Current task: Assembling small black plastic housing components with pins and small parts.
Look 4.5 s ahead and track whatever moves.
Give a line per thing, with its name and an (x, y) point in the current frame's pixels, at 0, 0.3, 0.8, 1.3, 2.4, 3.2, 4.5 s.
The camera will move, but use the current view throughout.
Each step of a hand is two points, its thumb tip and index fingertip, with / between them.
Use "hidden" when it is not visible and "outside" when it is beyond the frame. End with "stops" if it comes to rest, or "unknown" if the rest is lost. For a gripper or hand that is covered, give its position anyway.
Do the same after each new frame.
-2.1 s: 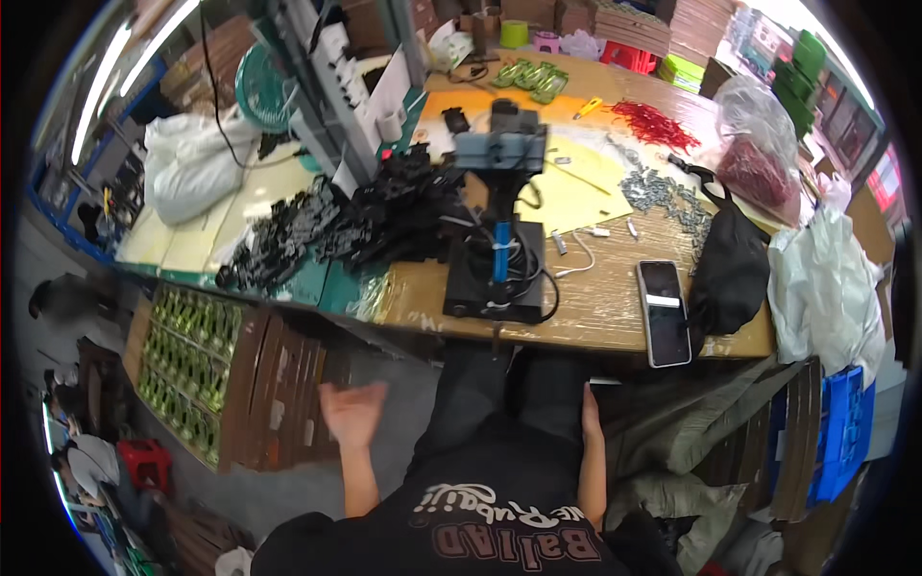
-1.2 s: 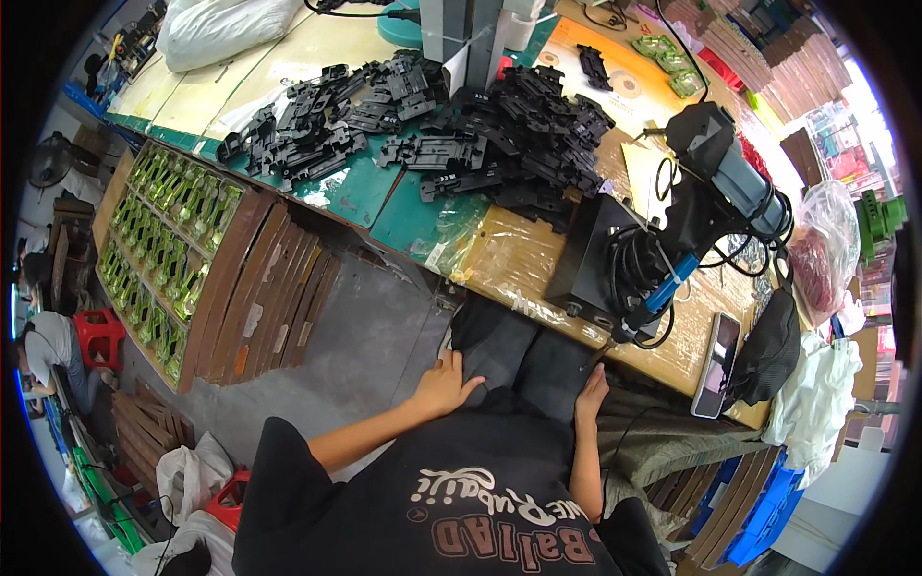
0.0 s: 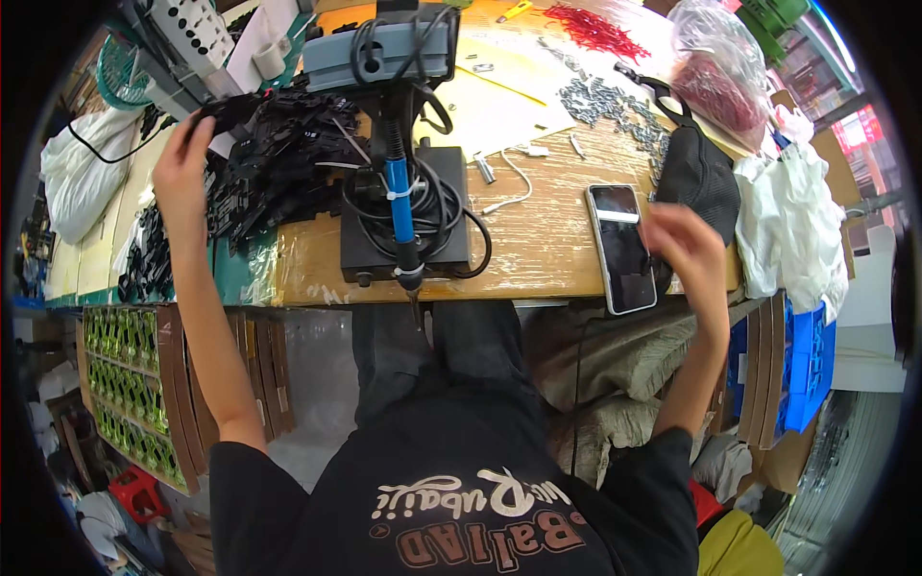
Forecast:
black plastic toy car chassis: (228, 111) (217, 342) (376, 411) (447, 413) (479, 422) (482, 432) (434, 385)
small silver metal pin: hidden hidden hidden (543, 339) (502, 403) (502, 396) hidden
left hand: (203, 124)/(203, 114) (160, 307)/(183, 283) (382, 402)/(383, 376) (464, 414)/(468, 385) (489, 426)/(482, 412) (485, 410)/(503, 408) (424, 350)/(423, 340)
right hand: (657, 234)/(652, 214) (606, 131)/(604, 120) (618, 125)/(619, 117) (550, 340)/(556, 321) (518, 401)/(521, 383) (515, 396)/(507, 386) (446, 392)/(435, 350)

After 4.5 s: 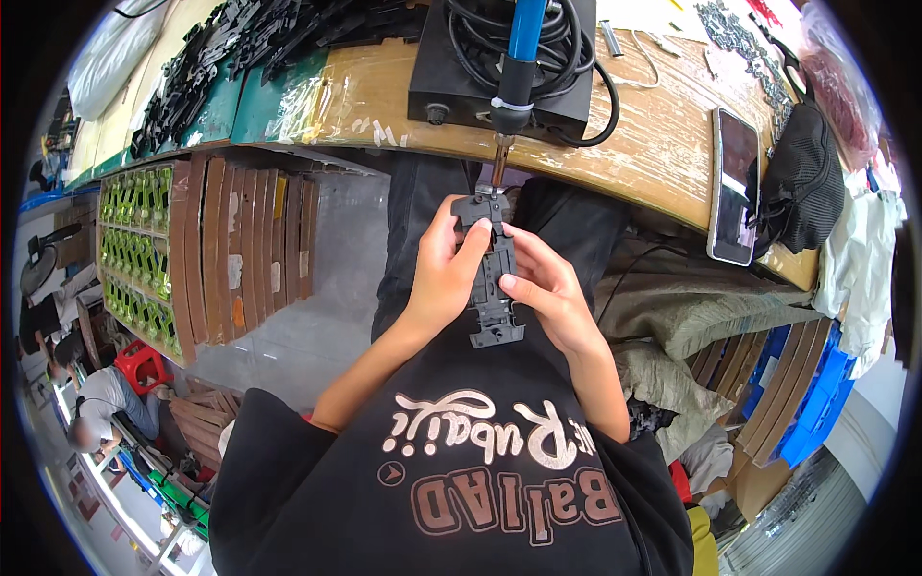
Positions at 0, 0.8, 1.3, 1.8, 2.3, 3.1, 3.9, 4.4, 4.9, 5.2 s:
left hand: (486, 225)/(487, 212) (486, 225)/(483, 211) (483, 217)/(482, 203) (485, 223)/(484, 207) (486, 246)/(484, 211) (484, 249)/(478, 206) (462, 236)/(469, 188) (469, 235)/(472, 189) (467, 235)/(476, 189) (462, 229)/(470, 188)
right hand: (502, 283)/(498, 228) (504, 276)/(493, 223) (506, 275)/(495, 220) (503, 275)/(495, 218) (494, 289)/(494, 238) (496, 285)/(483, 273) (505, 272)/(495, 253) stops

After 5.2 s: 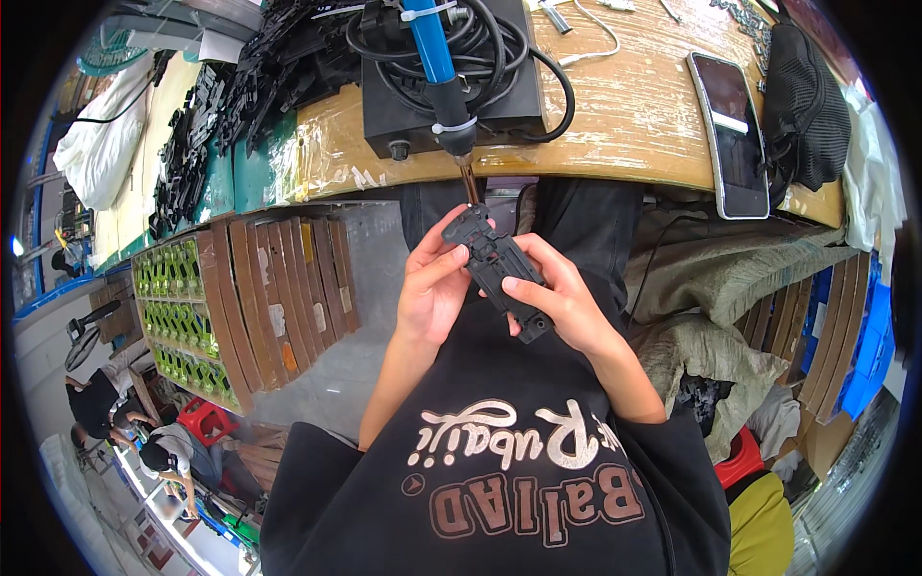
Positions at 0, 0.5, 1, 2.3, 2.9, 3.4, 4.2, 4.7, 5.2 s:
black plastic toy car chassis: hidden hidden hidden hidden hidden hidden (263, 102) (244, 116) (161, 199)
gray-green woven sack: (720, 276) (720, 276) (720, 276) (708, 248) (713, 255) (741, 285) stops
left hand: (460, 248)/(462, 205) (457, 246)/(460, 201) (468, 244)/(468, 203) (413, 215)/(411, 242) (411, 216)/(411, 245) (225, 250)/(257, 264) (265, 123)/(249, 99) (241, 128)/(230, 108) (149, 218)/(133, 211)
right hand: (509, 282)/(499, 257) (506, 283)/(497, 257) (517, 276)/(507, 252) (705, 261)/(707, 265) (700, 321)/(707, 318) (794, 202)/(797, 187) outside outside (710, 37)/(705, 25)

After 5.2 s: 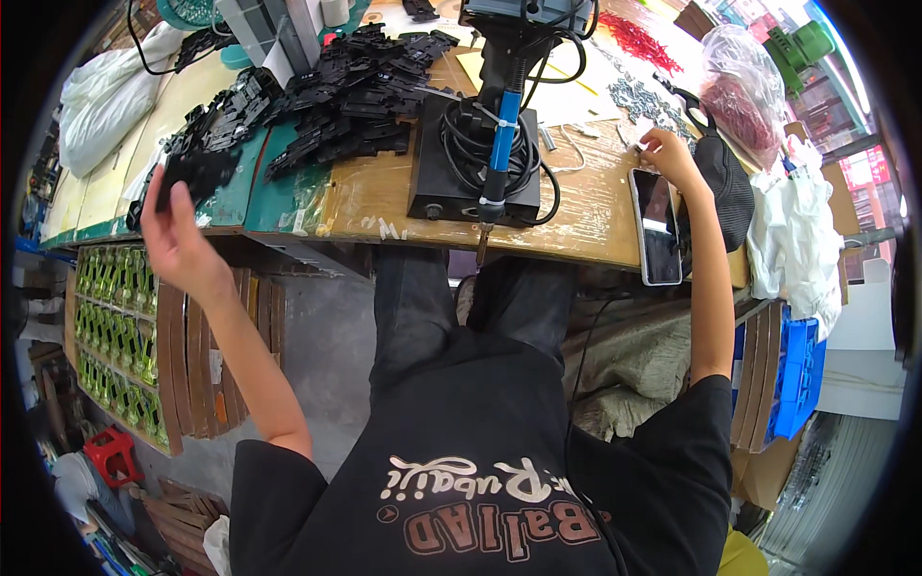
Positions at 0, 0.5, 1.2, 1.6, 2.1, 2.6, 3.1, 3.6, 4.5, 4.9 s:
black plastic toy car chassis: (196, 176) (391, 309) (520, 335) (538, 332) (492, 374) (478, 397) (474, 391) (472, 369) (462, 370) (469, 363)
small silver metal pin: (640, 145) (636, 195) (610, 329) (597, 311) (586, 344) (553, 373) (544, 361) (530, 345) hidden hidden
left hand: (179, 187)/(162, 171) (373, 276)/(359, 237) (481, 338)/(451, 325) (505, 364)/(462, 314) (464, 398)/(421, 374) (447, 418)/(408, 414) (451, 410)/(409, 407) (449, 391)/(408, 380) (451, 333)/(457, 317) (473, 327)/(477, 301)
right hand: (646, 154)/(644, 145) (649, 160)/(650, 158) (608, 336)/(618, 323) (596, 319)/(606, 305) (590, 346)/(595, 334) (555, 378)/(563, 365) (547, 367)/(554, 358) (534, 353)/(540, 344) (524, 342)/(520, 328) (499, 329)/(495, 304)

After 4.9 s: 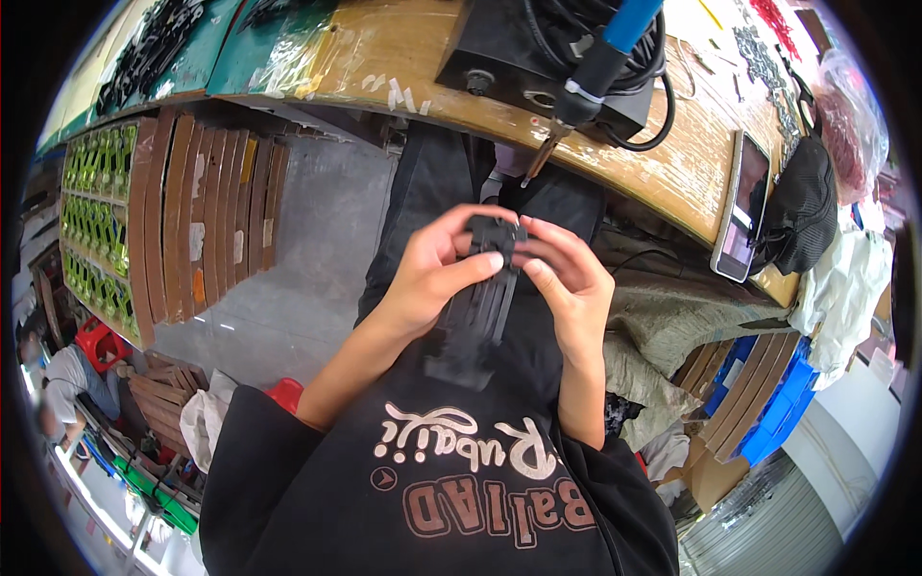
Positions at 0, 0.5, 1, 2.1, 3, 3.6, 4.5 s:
black plastic toy car chassis: (478, 300) (493, 267) (496, 268) (497, 258) (500, 267) (732, 347) hidden
left hand: (497, 256)/(509, 218) (510, 227)/(508, 179) (514, 226)/(513, 179) (515, 217)/(515, 168) (509, 238)/(504, 196) (407, 200)/(414, 194) outside
right hand: (529, 264)/(532, 229) (521, 292)/(521, 243) (525, 296)/(528, 244) unknown

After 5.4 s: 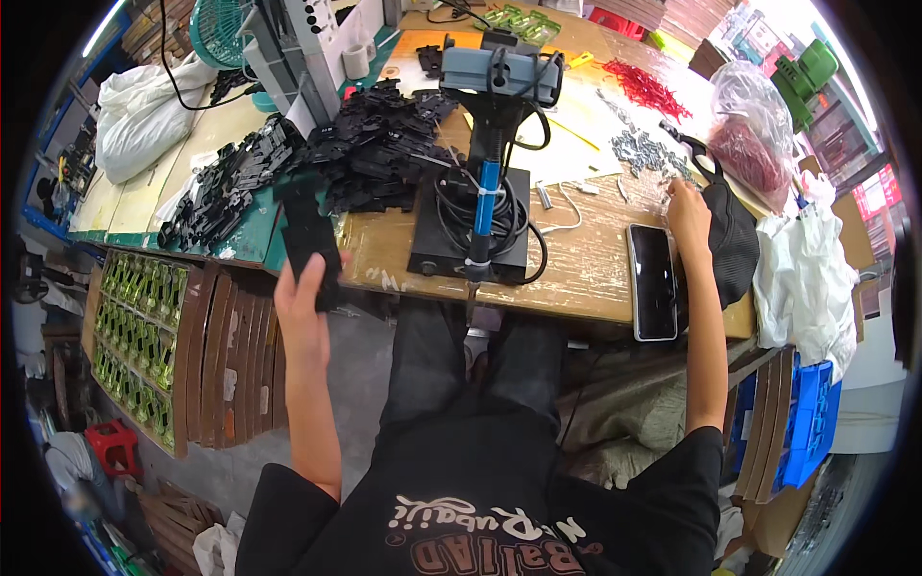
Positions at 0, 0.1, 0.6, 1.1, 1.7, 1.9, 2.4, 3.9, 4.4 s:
black plastic toy car chassis: (310, 242) (347, 281) (508, 375) (545, 369) (520, 424) (524, 434) (527, 447) (527, 437) (533, 441)
small silver metal pin: hidden hidden (598, 282) (588, 363) (587, 372) (594, 394) (559, 416) (550, 410) hidden
left hand: (313, 254)/(318, 240) (355, 301)/(361, 283) (517, 412)/(518, 378) (553, 403)/(552, 372) (536, 434)/(531, 429) (529, 446)/(532, 448) (529, 477)/(529, 471) (515, 479)/(523, 469) (516, 421)/(521, 392)
right hand: (678, 200)/(676, 192) (685, 199)/(684, 192) (606, 293)/(603, 280) (597, 366)/(607, 344) (588, 379)/(608, 349) (599, 392)/(618, 356) (571, 406)/(568, 373) (560, 407)/(551, 363) (556, 427)/(552, 422)

